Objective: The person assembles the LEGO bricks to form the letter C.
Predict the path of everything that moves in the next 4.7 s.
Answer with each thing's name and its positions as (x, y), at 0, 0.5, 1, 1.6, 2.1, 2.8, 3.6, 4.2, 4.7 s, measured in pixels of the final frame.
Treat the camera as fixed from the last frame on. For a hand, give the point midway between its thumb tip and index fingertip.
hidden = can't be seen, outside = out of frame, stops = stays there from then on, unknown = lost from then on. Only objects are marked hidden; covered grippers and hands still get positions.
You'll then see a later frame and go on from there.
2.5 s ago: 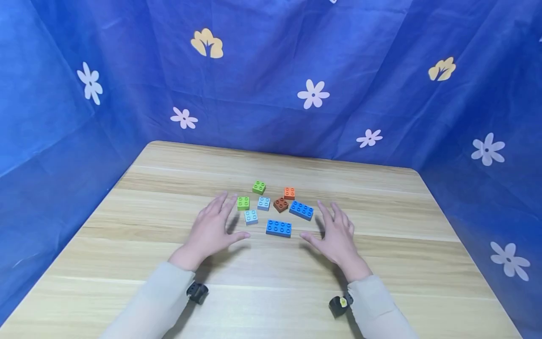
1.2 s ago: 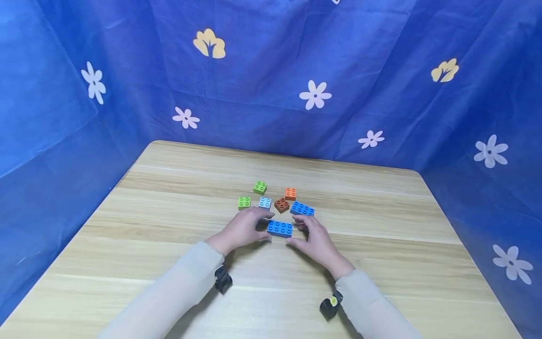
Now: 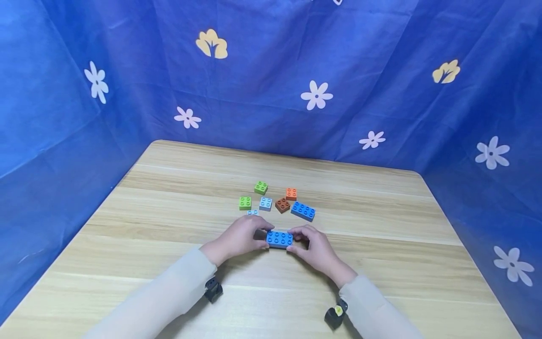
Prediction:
long blue LEGO brick: (279, 239) (276, 253) (276, 258) stops
left hand: (257, 238) (254, 253) (253, 259) stops
right hand: (273, 241) (270, 254) (270, 260) (269, 262) (272, 241) (273, 206) (267, 204) (268, 203) (269, 212)

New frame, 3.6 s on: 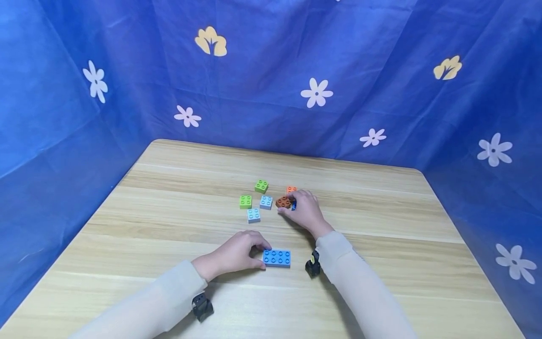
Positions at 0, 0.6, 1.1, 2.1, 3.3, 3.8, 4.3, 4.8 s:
brown square LEGO brick: (284, 202) (283, 203) (284, 210) (290, 247) (292, 257) stops
left hand: (254, 260) (254, 260) (254, 260) (254, 260) (254, 259) (243, 237) (233, 217) (236, 217)
right hand: (268, 203) (268, 202) (269, 210) (275, 248) (276, 259) stops

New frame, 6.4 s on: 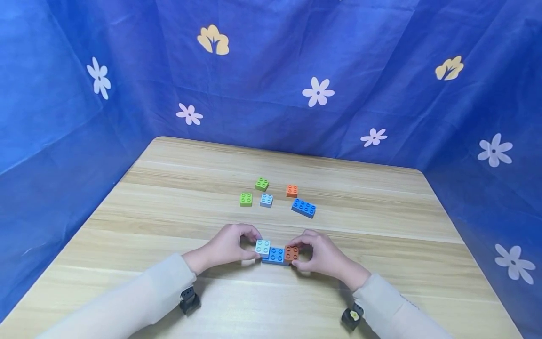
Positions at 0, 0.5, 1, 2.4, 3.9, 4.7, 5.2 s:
green square LEGO brick: (246, 200) (246, 200) (246, 200) (246, 200) (246, 199) (245, 205) (253, 223)
left hand: (246, 252) (246, 253) (246, 255) (242, 251) (228, 199) (227, 206) (237, 225)
right hand: (276, 257) (276, 257) (276, 257) (253, 255) (253, 255) unknown

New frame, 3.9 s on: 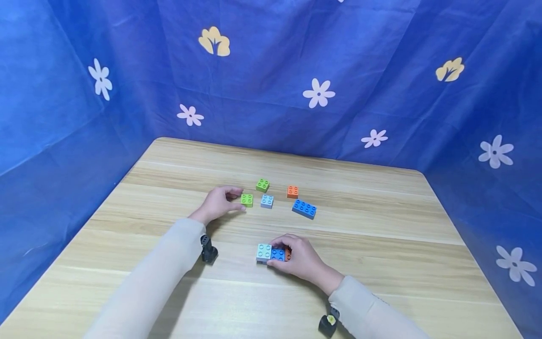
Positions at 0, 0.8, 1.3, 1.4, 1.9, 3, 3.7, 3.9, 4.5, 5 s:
green square LEGO brick: (246, 200) (245, 206) (253, 224) (256, 229) (263, 246) (264, 250) stops
left hand: (229, 200) (228, 207) (237, 226) (240, 231) (247, 248) (248, 254) (248, 253) (248, 253) (241, 233) (243, 205)

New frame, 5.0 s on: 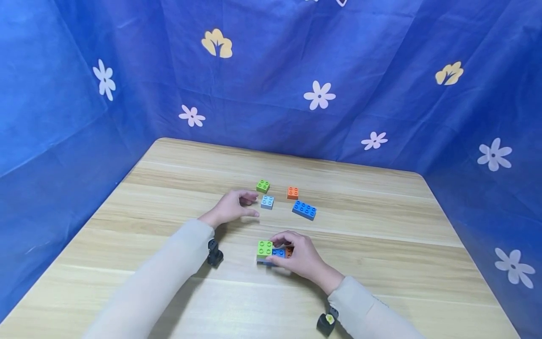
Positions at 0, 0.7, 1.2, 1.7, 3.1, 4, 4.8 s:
light blue square LEGO brick: (267, 202) (268, 202) (265, 203) (263, 208) (265, 244) stops
left hand: (243, 205) (252, 201) (250, 203) (248, 210) (250, 249) stops

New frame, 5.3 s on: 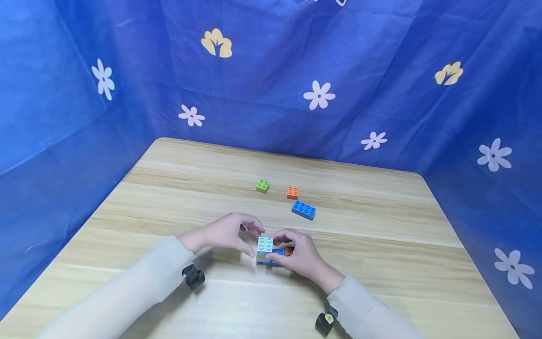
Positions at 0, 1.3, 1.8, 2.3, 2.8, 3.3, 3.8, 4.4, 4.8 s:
green square LEGO brick: (263, 186) (263, 186) (264, 190) (260, 192) (260, 214) (261, 233) (265, 238) (265, 242) (266, 242)
left hand: (245, 244) (247, 184) (247, 190) (244, 193) (244, 215) (245, 235) (249, 242) stops

